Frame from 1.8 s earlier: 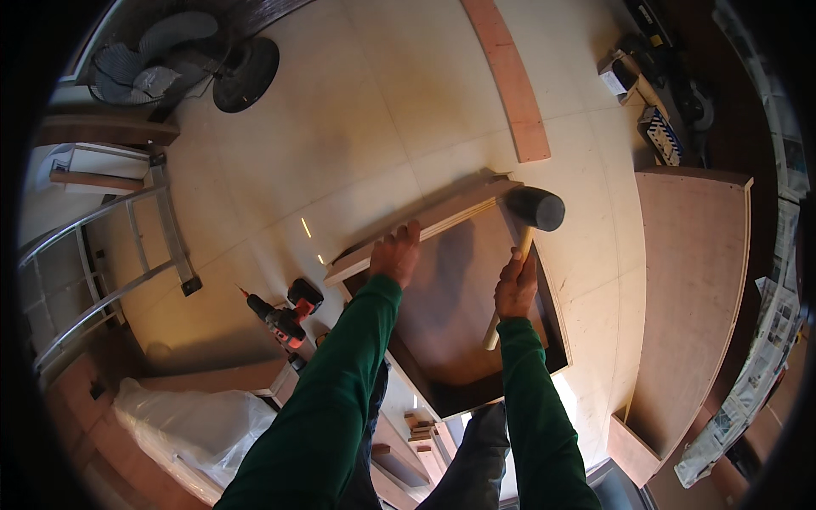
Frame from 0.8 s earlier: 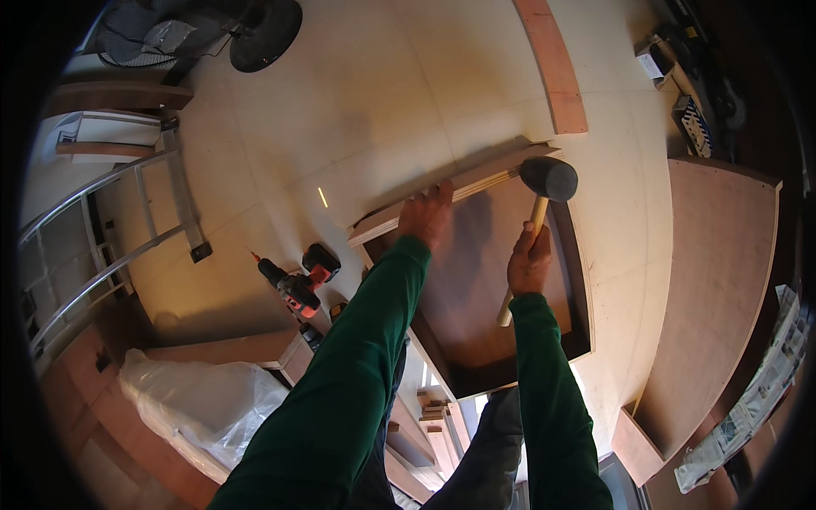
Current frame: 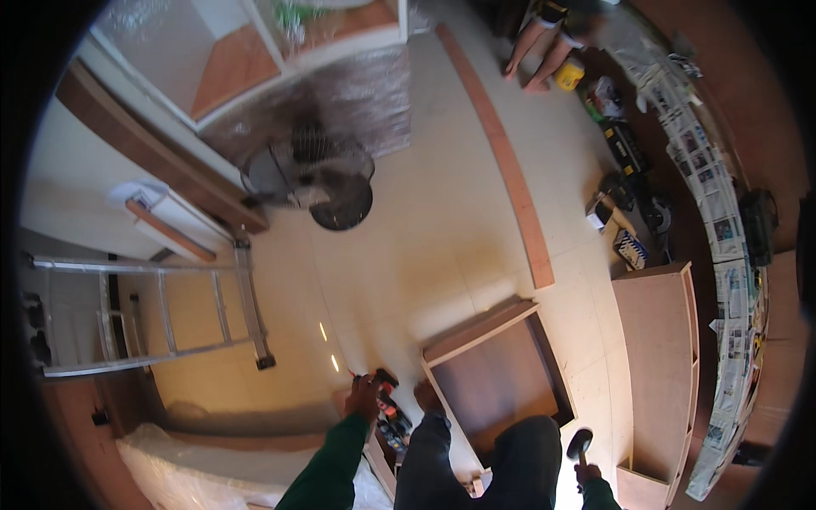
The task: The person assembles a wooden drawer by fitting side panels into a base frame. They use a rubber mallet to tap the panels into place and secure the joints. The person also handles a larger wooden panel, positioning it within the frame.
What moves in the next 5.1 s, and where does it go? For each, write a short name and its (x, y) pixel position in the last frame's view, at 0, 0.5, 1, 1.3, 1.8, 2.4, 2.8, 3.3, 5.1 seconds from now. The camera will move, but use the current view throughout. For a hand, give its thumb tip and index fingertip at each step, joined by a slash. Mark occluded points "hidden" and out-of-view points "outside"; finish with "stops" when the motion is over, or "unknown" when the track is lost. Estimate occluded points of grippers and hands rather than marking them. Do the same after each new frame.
black rubber mallet with wooden handle: (580, 449) (542, 426) (494, 394) (470, 380) (395, 402) (414, 434) (453, 459) (489, 426) (537, 320)
left hand: (378, 397)/(380, 390) (397, 393)/(399, 383) (395, 308)/(420, 301) (384, 301)/(395, 305) (367, 262)/(373, 263) (325, 311)/(331, 309) (422, 349)/(429, 326) (515, 345)/(503, 311) (511, 324)/(512, 307)
right hand: (576, 466)/(580, 474) (518, 365)/(520, 376) (475, 388)/(472, 403) (449, 383)/(433, 395) (367, 392)/(349, 392) (379, 430)/(366, 431) (431, 448)/(428, 447) (480, 408)/(474, 409) (532, 328)/(516, 339)

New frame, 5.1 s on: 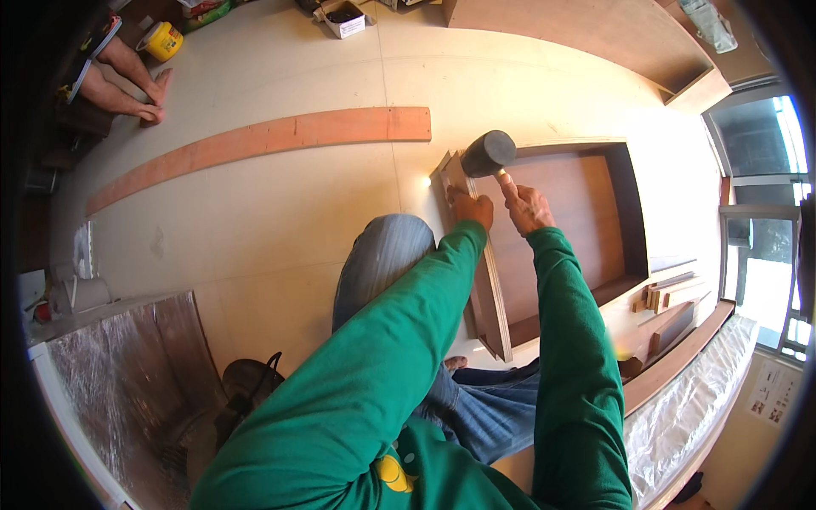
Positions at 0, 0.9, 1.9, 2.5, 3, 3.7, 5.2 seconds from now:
black rubber mallet with wooden handle: (493, 162) (522, 295) (515, 305) (530, 285) (519, 280) (520, 269) (491, 168)
left hand: (480, 199)/(453, 187) (483, 206)/(462, 200) (484, 206)/(466, 201) (484, 206)/(465, 201) (483, 205)/(465, 204) (484, 200)/(462, 197) (492, 239)/(459, 227)
right hand: (507, 177)/(510, 203) (537, 307)/(543, 317) (530, 311)/(537, 310) (536, 300)/(544, 307) (525, 287)/(534, 294) (533, 278)/(537, 292) (503, 179)/(511, 212)

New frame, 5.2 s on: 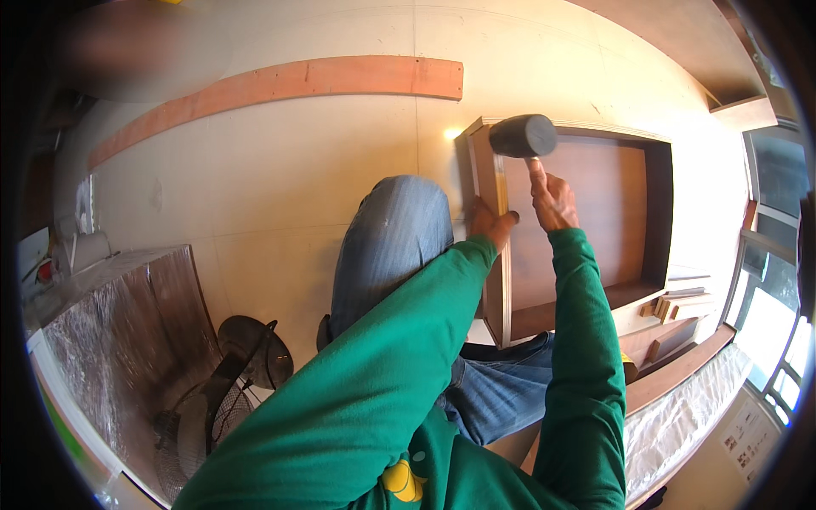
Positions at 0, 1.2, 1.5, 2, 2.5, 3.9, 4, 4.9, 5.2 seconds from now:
black rubber mallet with wooden handle: (527, 145) (545, 164) (534, 276) (532, 281) (520, 294) (521, 289) (526, 296) (565, 267) (550, 260)
left hand: (514, 220)/(479, 200) (511, 218)/(490, 201) (514, 215)/(491, 203) (515, 218)/(491, 207) (513, 216)/(491, 205) (510, 219)/(488, 209) (509, 221)/(487, 213) (524, 226)/(472, 212) (521, 324)/(484, 280)
right hand: (539, 161)/(540, 198) (553, 190)/(552, 216) (549, 289)/(554, 287) (542, 295)/(548, 296) (537, 302)/(544, 300) (537, 300)/(545, 296) (539, 302)/(546, 297) (566, 284)/(565, 288) (557, 275)/(560, 277)

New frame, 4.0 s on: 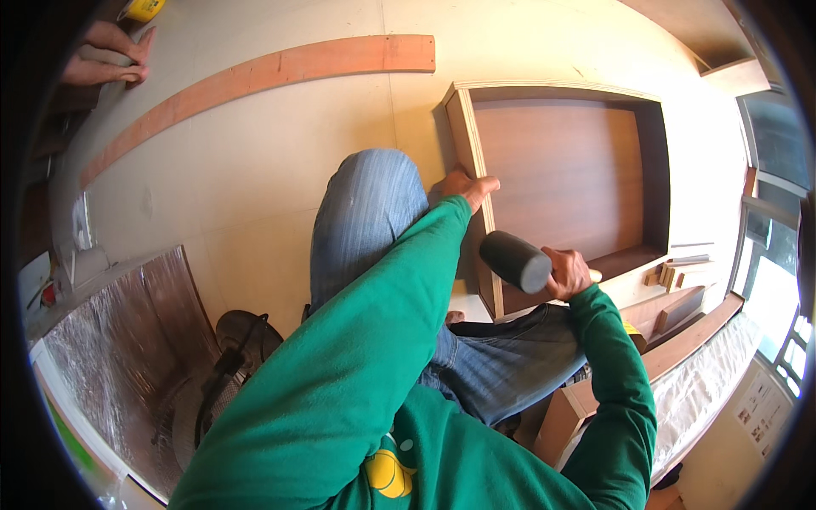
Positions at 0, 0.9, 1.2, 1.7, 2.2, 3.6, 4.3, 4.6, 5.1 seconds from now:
black rubber mallet with wooden handle: (520, 263) (559, 230) (544, 223) (514, 209) (530, 195) (567, 158) (504, 129) (498, 130) (497, 128)
left hand: (497, 185)/(474, 180) (513, 188)/(459, 180) (518, 293)/(478, 250) (510, 294)/(484, 257) (513, 292)/(488, 260) (511, 217)/(485, 196) (496, 208)/(471, 189) stops
right hand: (534, 267)/(542, 263) (562, 247)/(562, 253) (551, 238)/(556, 241) (530, 221)/(540, 230) (531, 214)/(542, 224) (566, 188)/(554, 186) (508, 144)/(504, 154) stops

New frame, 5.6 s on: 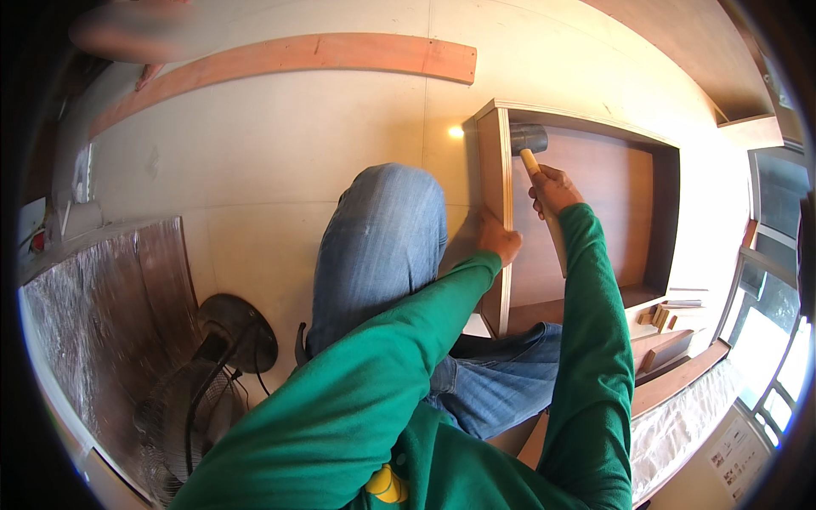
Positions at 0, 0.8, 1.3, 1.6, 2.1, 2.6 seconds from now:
black rubber mallet with wooden handle: (528, 154) (529, 158) (531, 161) (549, 170) (544, 259) (523, 289)
right hand: (532, 174)/(526, 177) (530, 171)/(524, 178) (530, 177)/(522, 182) (550, 189)/(544, 196) (549, 284)/(547, 290) (528, 310)/(524, 316)

